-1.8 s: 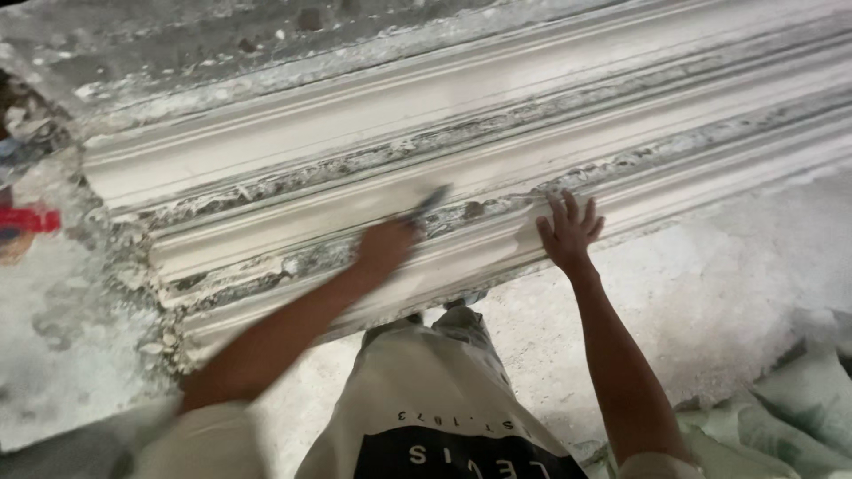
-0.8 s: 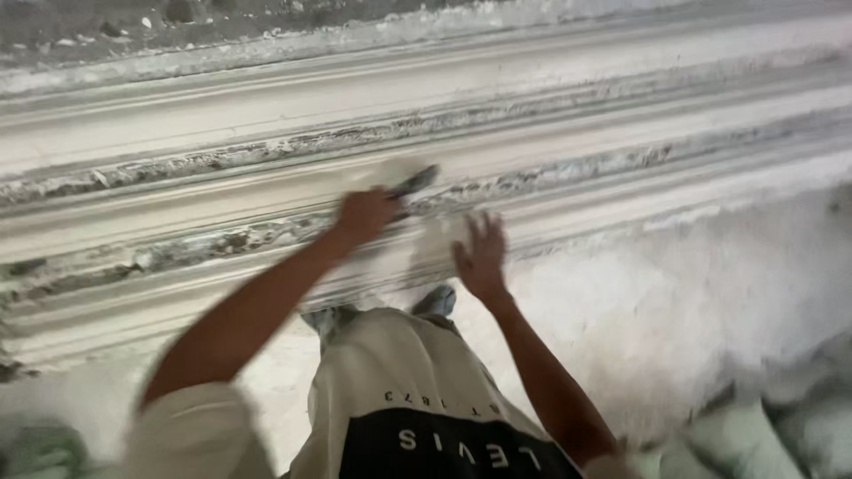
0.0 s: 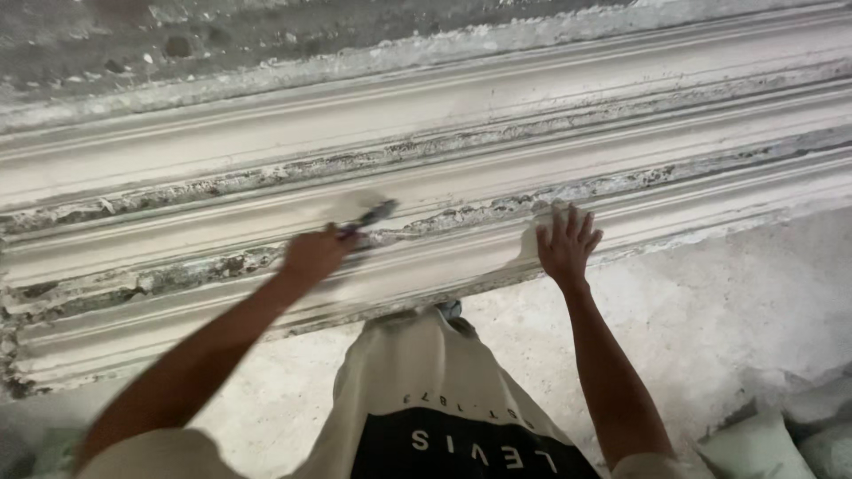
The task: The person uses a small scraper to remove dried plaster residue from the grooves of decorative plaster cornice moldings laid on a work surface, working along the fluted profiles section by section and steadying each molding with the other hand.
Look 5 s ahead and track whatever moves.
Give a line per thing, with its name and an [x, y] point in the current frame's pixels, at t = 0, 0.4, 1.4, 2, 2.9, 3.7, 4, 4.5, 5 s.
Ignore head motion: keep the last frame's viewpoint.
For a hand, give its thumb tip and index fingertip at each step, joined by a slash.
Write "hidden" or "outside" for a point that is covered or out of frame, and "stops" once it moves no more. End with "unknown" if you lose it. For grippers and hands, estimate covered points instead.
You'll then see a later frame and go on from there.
small metal scraper with purple handle: [361, 222] [492, 203] [508, 189] [561, 182] [540, 189] [590, 175] [658, 161] [711, 152] [741, 153]
left hand: [350, 244]/[360, 234] [479, 221]/[475, 221] [508, 207]/[502, 205] [552, 198]/[557, 189] [532, 205]/[532, 199] [596, 188]/[583, 184] [644, 184]/[649, 173] [700, 170]/[695, 165] [737, 164]/[729, 166]
right hand: [535, 224]/[554, 198] [538, 224]/[556, 199] [647, 205]/[683, 178] [668, 196]/[700, 170] [664, 197]/[699, 172] [778, 161]/[804, 133] [774, 164]/[800, 137] [771, 167]/[797, 138] [776, 168]/[806, 138]

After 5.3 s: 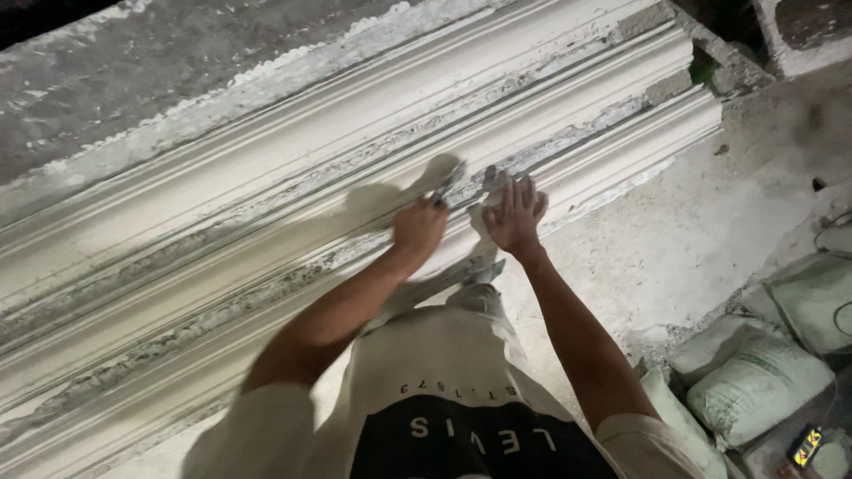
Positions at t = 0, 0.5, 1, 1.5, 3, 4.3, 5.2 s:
small metal scraper with purple handle: [442, 192] [484, 172] [466, 178] [510, 164] [513, 158] [548, 138] [586, 121]
left hand: [441, 209]/[438, 206] [478, 188]/[472, 189] [477, 193]/[476, 189] [509, 184]/[508, 181] [516, 176]/[516, 176] [562, 155]/[563, 153] [572, 147]/[567, 150]
right hand: [478, 204]/[505, 167] [574, 164]/[603, 127] [587, 145]/[616, 110] [587, 145]/[621, 113] [585, 162]/[623, 129] [587, 172]/[638, 138] [589, 175]/[633, 140]

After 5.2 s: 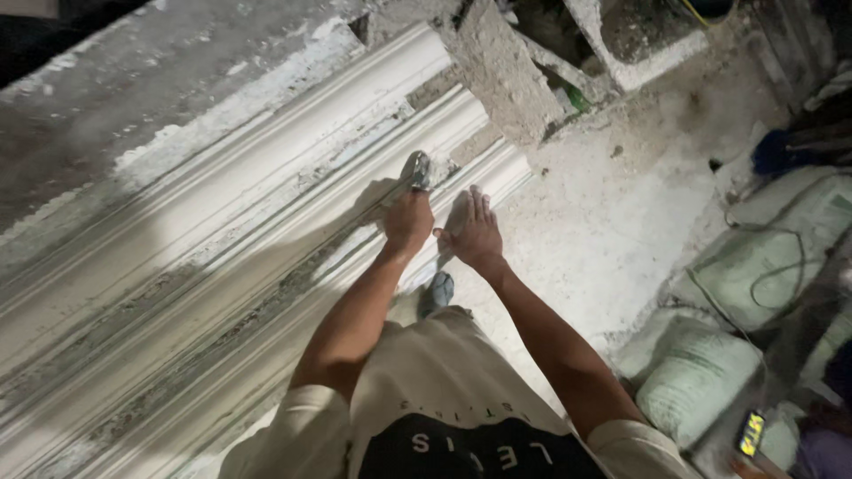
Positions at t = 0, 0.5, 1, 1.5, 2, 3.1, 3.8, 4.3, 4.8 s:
small metal scraper with purple handle: [418, 184] [408, 195] [437, 164] [449, 159] [467, 141] [450, 180] [241, 468] outside outside
left hand: [410, 212]/[409, 214] [422, 204]/[421, 209] [435, 184]/[434, 189] [451, 175]/[451, 182] [464, 163]/[462, 168] [446, 207]/[452, 189] [271, 476]/outside outside outside
right hand: [434, 234]/[470, 192] [465, 208]/[509, 162] [462, 210]/[505, 165] [461, 215]/[502, 168] [462, 215]/[496, 170] [466, 205]/[488, 164] [273, 335]/[270, 326] outside outside

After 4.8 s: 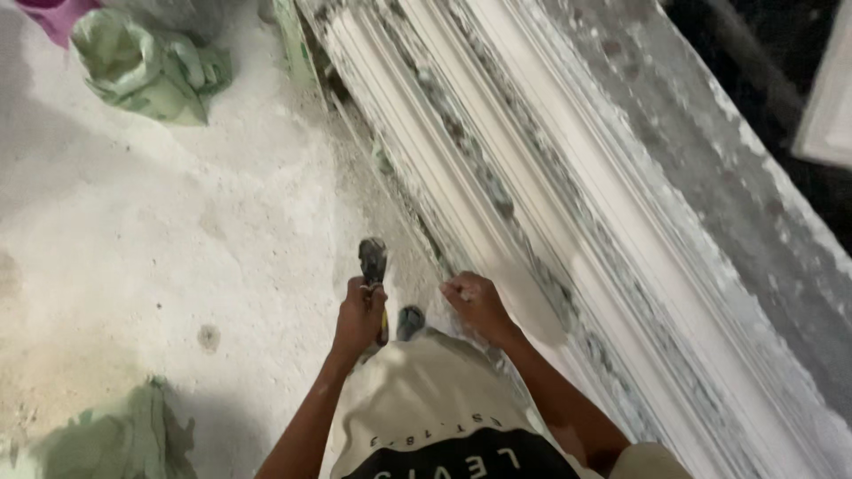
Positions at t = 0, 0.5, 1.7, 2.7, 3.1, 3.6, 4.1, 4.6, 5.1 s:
small metal scraper with purple handle: [373, 275] [399, 162] [418, 122] [406, 101] [405, 64] [388, 103] [425, 154] [403, 105] [412, 135]
left hand: [381, 292]/[369, 285] [402, 170]/[400, 171] [404, 113]/[408, 110] [382, 90]/[388, 84] [382, 51]/[378, 31] [371, 98]/[381, 96] [412, 132]/[426, 140] [388, 82]/[406, 99] [399, 119]/[413, 131]
right hand: [444, 287]/[447, 286] [402, 190]/[409, 163] [411, 121]/[414, 112] [390, 96]/[398, 81] [391, 87]/[407, 75] [447, 260]/[492, 283] [457, 271]/[501, 314] [456, 274]/[498, 323] [455, 270]/[496, 324]

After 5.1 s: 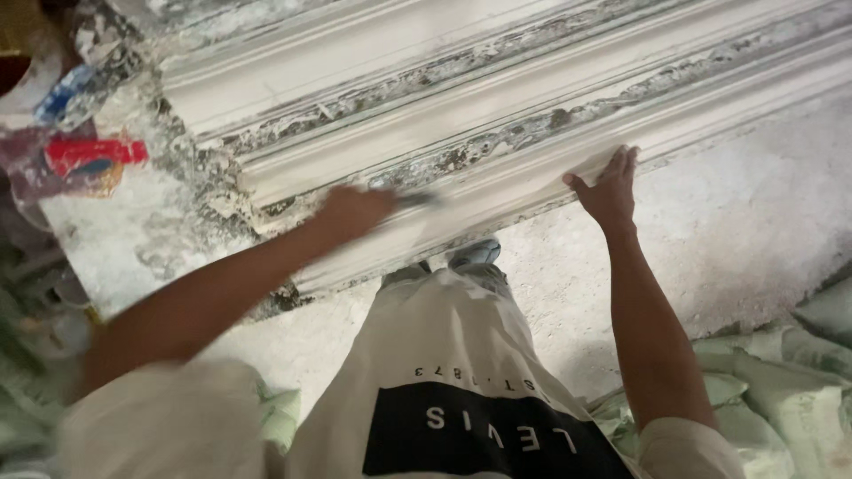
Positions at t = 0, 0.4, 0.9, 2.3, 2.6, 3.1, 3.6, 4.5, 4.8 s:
small metal scraper with purple handle: [401, 201] [432, 189] [605, 126] outside outside outside outside outside outside
left hand: [381, 214]/[392, 199] [409, 197]/[415, 187] [595, 128]/[588, 128] outside outside outside outside outside outside
right hand: [560, 178]/[628, 145] [561, 180]/[626, 148] [564, 186]/[614, 153] outside outside outside outside outside outside

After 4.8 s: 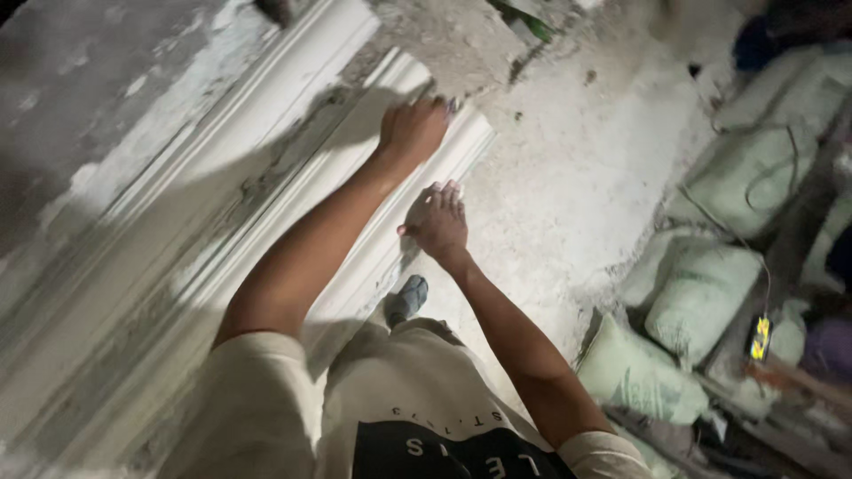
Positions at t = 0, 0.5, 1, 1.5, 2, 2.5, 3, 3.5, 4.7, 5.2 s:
small metal scraper with purple handle: [447, 106] [277, 344] outside outside outside outside outside outside outside outside
left hand: [441, 114]/[436, 114] [291, 361]/[260, 352] outside outside outside outside outside outside outside outside
right hand: [397, 233]/[441, 184] [379, 200]/[388, 152] outside/[213, 470] outside outside outside outside outside outside outside

